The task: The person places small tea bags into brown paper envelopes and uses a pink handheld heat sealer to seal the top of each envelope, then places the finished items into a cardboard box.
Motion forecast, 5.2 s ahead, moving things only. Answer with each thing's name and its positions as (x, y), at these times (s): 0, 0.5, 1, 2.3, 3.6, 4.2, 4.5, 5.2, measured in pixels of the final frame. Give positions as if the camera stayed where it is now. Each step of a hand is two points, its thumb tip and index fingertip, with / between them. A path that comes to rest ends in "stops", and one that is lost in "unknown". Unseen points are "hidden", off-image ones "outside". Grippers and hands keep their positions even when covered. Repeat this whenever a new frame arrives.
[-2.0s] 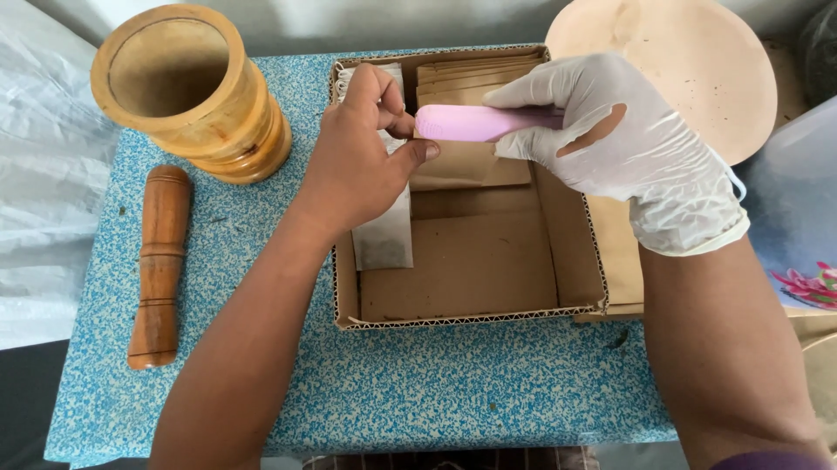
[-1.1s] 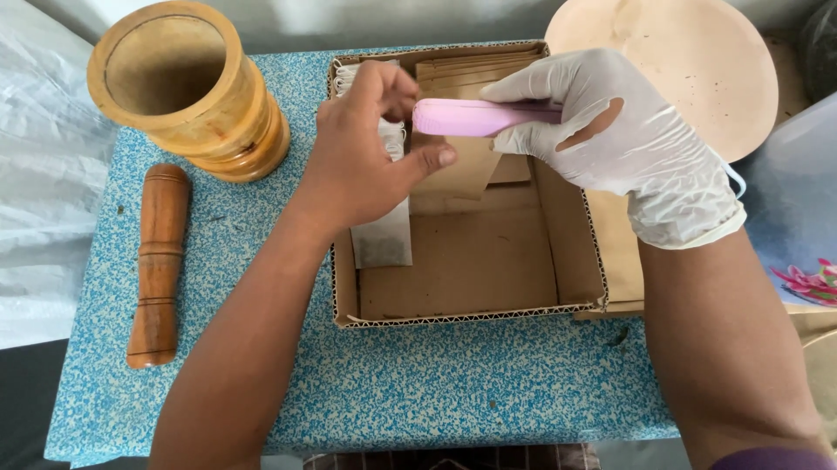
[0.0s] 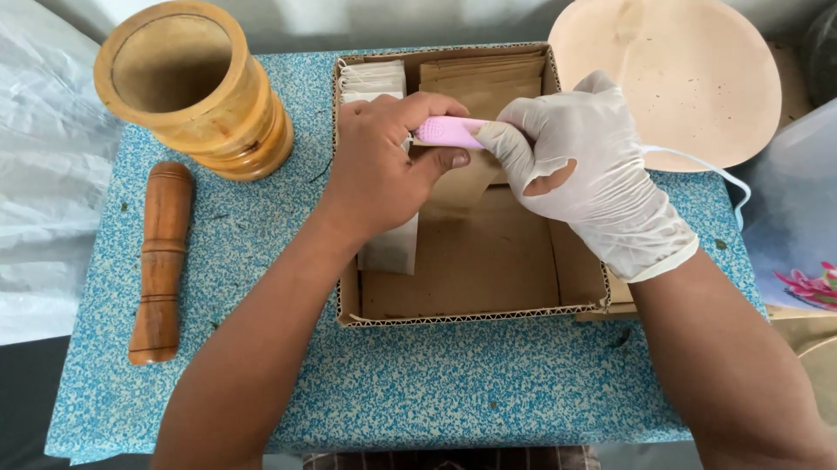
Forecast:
pink handheld heat sealer: (479, 132) (499, 120) (519, 92) (508, 116) (505, 122) (499, 127) (517, 97) (531, 106)
brown paper envelope: (462, 175) (474, 165) (487, 149) (476, 173) (473, 172) (470, 176) (485, 153) (482, 150)
left hand: (468, 158)/(466, 122) (486, 182)/(453, 72) (473, 148)/(442, 62) (464, 151)/(446, 112) (460, 143)/(459, 134) (454, 142)/(449, 135) (479, 162)/(454, 80) (465, 144)/(430, 85)
right hand: (485, 121)/(513, 148) (504, 110)/(548, 141) (517, 80)/(552, 128) (502, 112)/(538, 126) (502, 114)/(543, 131) (489, 119)/(553, 154) (510, 100)/(575, 120) (517, 110)/(557, 115)

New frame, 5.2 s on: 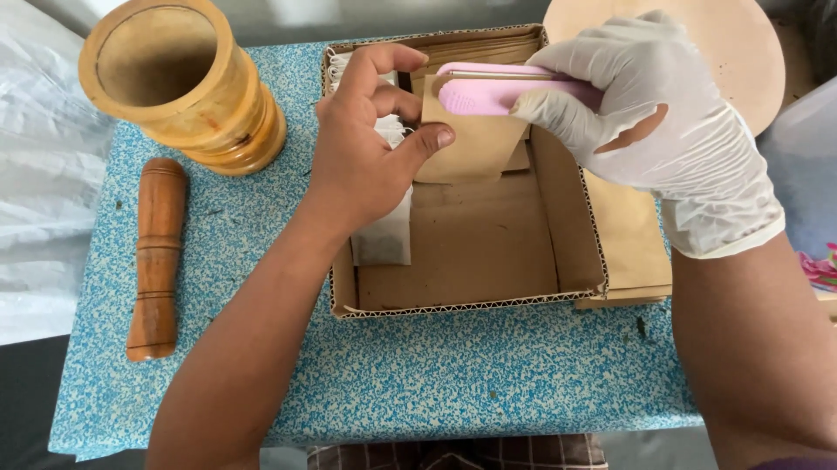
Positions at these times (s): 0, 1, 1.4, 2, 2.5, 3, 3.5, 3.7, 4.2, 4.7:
pink handheld heat sealer: (521, 89) (501, 111) (498, 106) (500, 104) (493, 108) (495, 106) (494, 103) (493, 103) (500, 103) (494, 109)
brown paper envelope: (471, 136) (457, 151) (458, 151) (457, 140) (456, 142) (450, 142) (447, 142) (446, 143) (448, 145) (459, 153)
left hand: (453, 130)/(416, 70) (451, 132)/(423, 146) (446, 130)/(423, 144) (459, 147)/(443, 88) (448, 137)/(437, 95) (450, 135)/(442, 93) (449, 132)/(430, 64) (448, 130)/(426, 58) (449, 134)/(424, 57) (455, 138)/(429, 62)
right hand: (506, 92)/(548, 97) (490, 114)/(533, 126) (481, 108)/(538, 126) (491, 109)/(527, 97) (480, 124)/(525, 99) (486, 112)/(535, 106) (480, 122)/(522, 79) (480, 125)/(515, 69) (497, 113)/(522, 81) (491, 120)/(513, 91)

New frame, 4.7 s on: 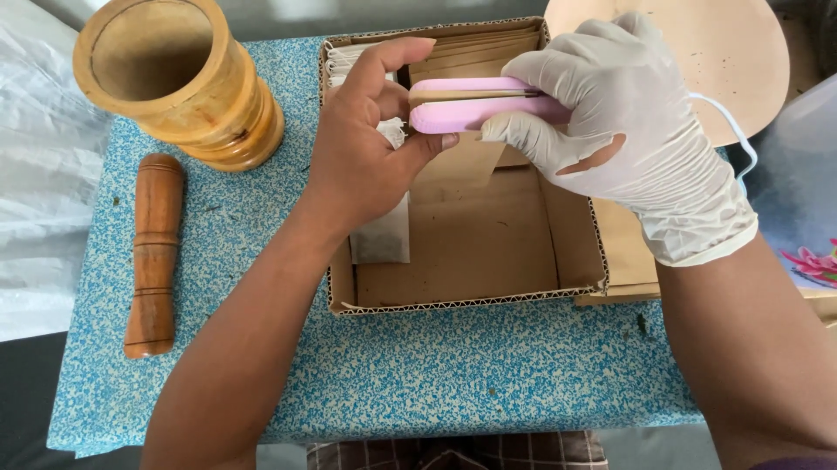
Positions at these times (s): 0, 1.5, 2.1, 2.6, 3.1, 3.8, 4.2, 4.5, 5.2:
pink handheld heat sealer: (494, 103) (494, 106) (511, 69) (510, 65) (520, 68) (492, 102) (469, 75) (463, 74) (591, 81)
brown paper envelope: (458, 144) (461, 139) (462, 120) (449, 119) stops
left hand: (455, 133)/(428, 54) (455, 155)/(435, 67) (431, 132)/(416, 63) (437, 138)/(417, 59) (473, 152)/(412, 24) (469, 144)/(436, 53) (447, 115)/(407, 25) (437, 107)/(402, 27) (535, 112)/(529, 11)
right hand: (492, 114)/(514, 85) (482, 125)/(519, 87) (491, 98)/(551, 50) (477, 107)/(520, 1) (506, 87)/(510, 16) (482, 149)/(499, 51) (484, 97)/(496, 23) (484, 96)/(487, 27) (616, 104)/(623, 68)

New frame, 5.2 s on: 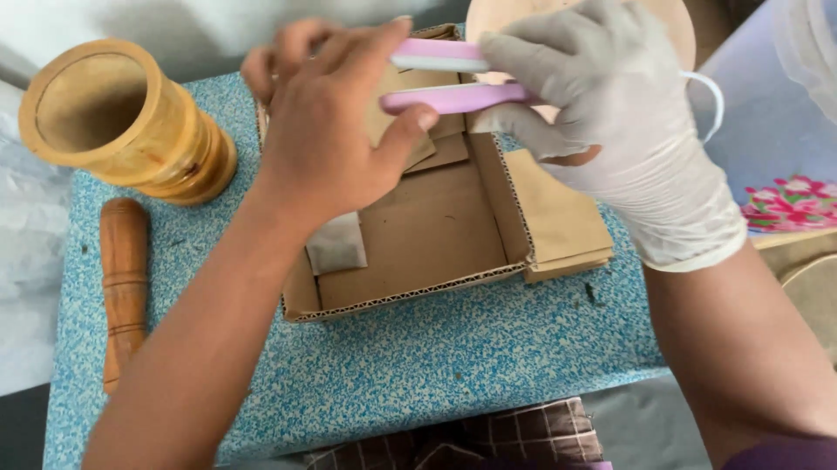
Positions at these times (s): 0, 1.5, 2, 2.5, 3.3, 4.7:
pink handheld heat sealer: (471, 78) hidden (605, 122) stops
brown paper envelope: (399, 120) (399, 120) (379, 129) (397, 130) (400, 121) (404, 122)
left hand: (429, 112)/(404, 26) (408, 62)/(453, 42) (332, 106)/(317, 88) (344, 94)/(340, 99) (382, 101)/(389, 96) (346, 113)/(347, 104)
right hand: (502, 95)/(497, 64) (531, 125)/(556, 85) (388, 119)/(361, 53) (387, 102)/(362, 49) (421, 116)/(416, 72) (432, 107)/(448, 72)

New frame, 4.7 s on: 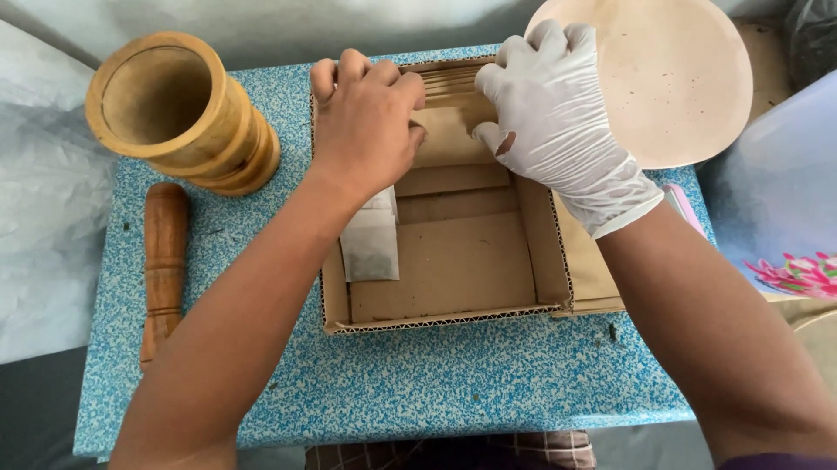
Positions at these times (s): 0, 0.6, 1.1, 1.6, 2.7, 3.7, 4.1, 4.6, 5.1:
pink handheld heat sealer: (681, 208) (681, 208) (681, 208) (681, 208) (681, 208) (681, 208) (717, 229) (750, 250) (775, 265)
white tea bag with string: (370, 248) (370, 248) (376, 251) (377, 235) (453, 164) (451, 147) (458, 145) stops
left hand: (399, 127)/(403, 119) (369, 198)/(359, 177) (353, 217)/(352, 214) (356, 205)/(356, 210) (436, 149)/(437, 130) (434, 168)/(426, 135) (502, 188)/(510, 99) (606, 211)/(651, 142) (671, 241)/(702, 197)
right hand: (485, 131)/(508, 100) (403, 184)/(414, 176) (426, 244)/(392, 233) (429, 248)/(385, 241) (461, 148)/(460, 110) (499, 136)/(473, 116) (532, 167)/(528, 110) (667, 212)/(697, 142) (704, 264)/(729, 211)

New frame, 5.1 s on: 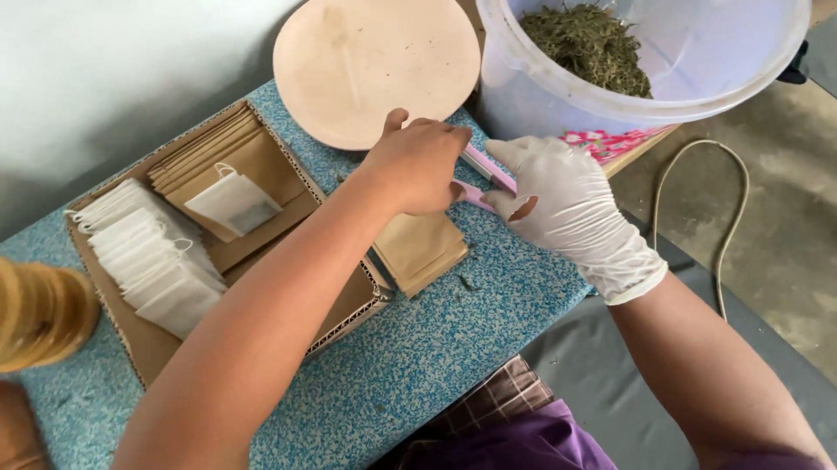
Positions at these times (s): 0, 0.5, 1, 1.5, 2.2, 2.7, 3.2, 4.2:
pink handheld heat sealer: (489, 183) (495, 172) (265, 139) (227, 124) (229, 169) (227, 185) (221, 188) (222, 198)
white tea bag with string: (234, 204) (234, 204) (234, 204) (212, 206) (193, 255) (170, 249) (187, 235) (194, 244)
left hand: (458, 190)/(464, 141) (460, 178)/(469, 132) (199, 236)/(169, 199) (186, 216)/(185, 221) (162, 254)/(126, 264) (138, 245)/(100, 277) (179, 252)/(124, 260) (175, 250)/(120, 269)
right hand: (482, 197)/(477, 145) (501, 205)/(510, 154) (256, 184)/(229, 117) (235, 155)/(172, 109) (236, 190)/(177, 154) (225, 206)/(185, 167) (220, 203)/(182, 174) (229, 210)/(174, 185)

